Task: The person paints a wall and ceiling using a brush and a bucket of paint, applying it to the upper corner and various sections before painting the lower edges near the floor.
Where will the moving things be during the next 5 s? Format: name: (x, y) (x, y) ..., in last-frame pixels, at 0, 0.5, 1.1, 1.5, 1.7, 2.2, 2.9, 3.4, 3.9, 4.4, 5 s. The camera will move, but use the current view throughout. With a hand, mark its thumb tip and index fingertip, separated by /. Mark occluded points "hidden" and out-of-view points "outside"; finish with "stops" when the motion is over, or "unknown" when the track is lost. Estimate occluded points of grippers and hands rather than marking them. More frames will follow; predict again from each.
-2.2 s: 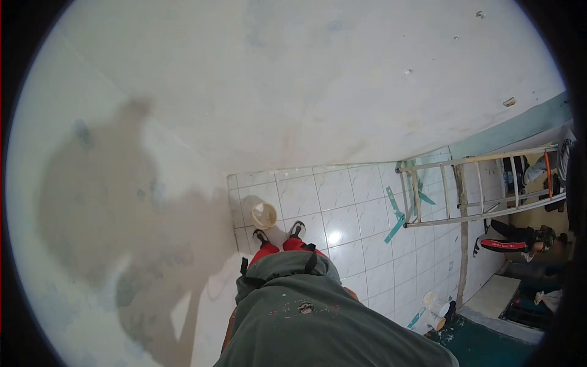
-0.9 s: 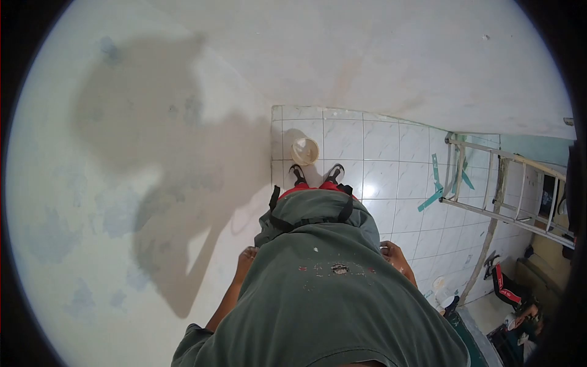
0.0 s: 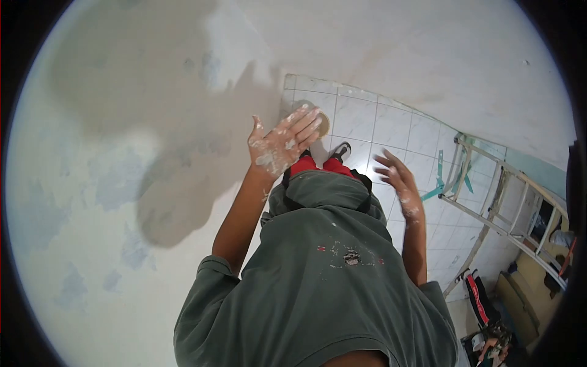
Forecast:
white plastic paint bucket: (318, 124) (318, 124) (318, 124) (318, 124) (318, 124) (314, 126) (320, 117) (330, 106) (330, 107) stops
wide white paintbrush: hidden hidden (318, 126) (318, 126) (318, 126) (318, 126) (318, 126) (318, 126) (318, 126) (333, 117) (340, 111)
left hand: (259, 113)/(306, 108) (331, 105)/(343, 105) (346, 112)/(352, 120) (345, 117)/(353, 125) (349, 115)/(352, 122) (304, 112)/(301, 113) (307, 101)/(307, 104) (324, 86)/(322, 90) (313, 95)/(311, 94) (318, 83)/(314, 89) (331, 89)/(325, 94)
right hand: (391, 169)/(386, 151) (343, 109)/(347, 96) (356, 115)/(351, 119) (355, 117)/(349, 119) (357, 120)/(348, 121) (343, 133)/(341, 139) (340, 111)/(335, 118) (336, 96)/(342, 94) (327, 109)/(326, 108) (338, 116)/(337, 114) (343, 115)/(346, 114)

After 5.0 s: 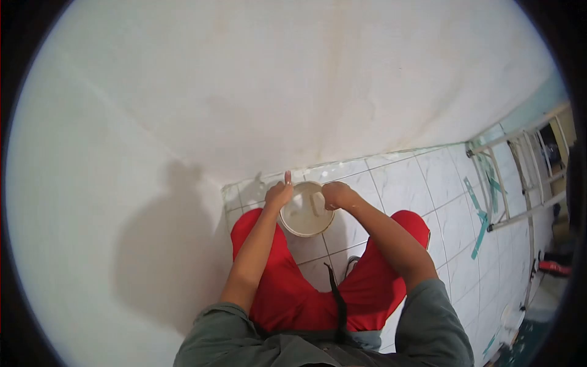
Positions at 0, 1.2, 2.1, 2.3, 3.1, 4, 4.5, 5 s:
white plastic paint bucket: (306, 209) (304, 209) (283, 229) (294, 226) (287, 229) stops
wide white paintbrush: (319, 203) (326, 169) (325, 170) (322, 151) (313, 152) (323, 172) (322, 144) (310, 161)
left hand: (288, 173)/(283, 188) (279, 198)/(277, 207) (268, 201)/(263, 206) (276, 205)/(271, 210) (267, 207)/(260, 214) stops
right hand: (330, 207)/(333, 203) (335, 176)/(336, 179) (329, 177)/(328, 181) (329, 167)/(327, 171) (318, 169)/(315, 173) (326, 180)/(325, 184) (330, 158)/(327, 159) (318, 172)/(316, 176)

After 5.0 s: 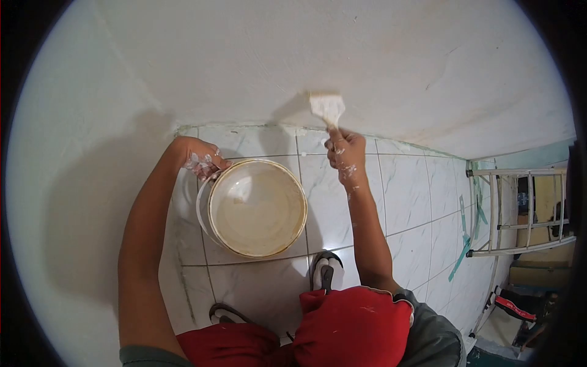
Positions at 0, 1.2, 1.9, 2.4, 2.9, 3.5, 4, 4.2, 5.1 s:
wide white paintbrush: (327, 108) (355, 138) (365, 143) (405, 82) (385, 109) (364, 134) (373, 138) (368, 138) (365, 133)
right hand: (332, 130)/(325, 135) (358, 149)/(352, 152) (366, 154)/(362, 156) (397, 111)/(388, 109) (385, 132)/(378, 134) (365, 148)/(360, 153) (372, 152)/(367, 155) (368, 151)/(363, 154) (359, 146)/(358, 154)

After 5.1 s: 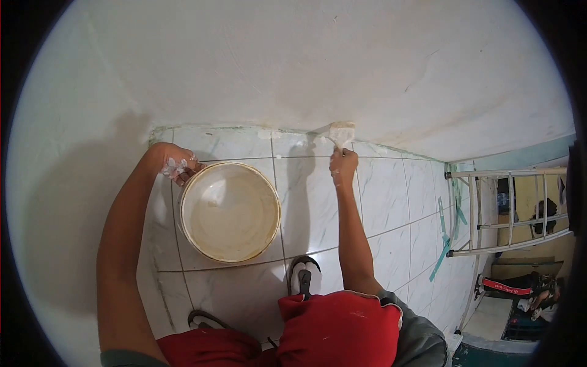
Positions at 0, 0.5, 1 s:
wide white paintbrush: (341, 136) (299, 132) (333, 134)
right hand: (335, 148)/(334, 156) (306, 150)/(309, 154) (334, 144)/(331, 151)

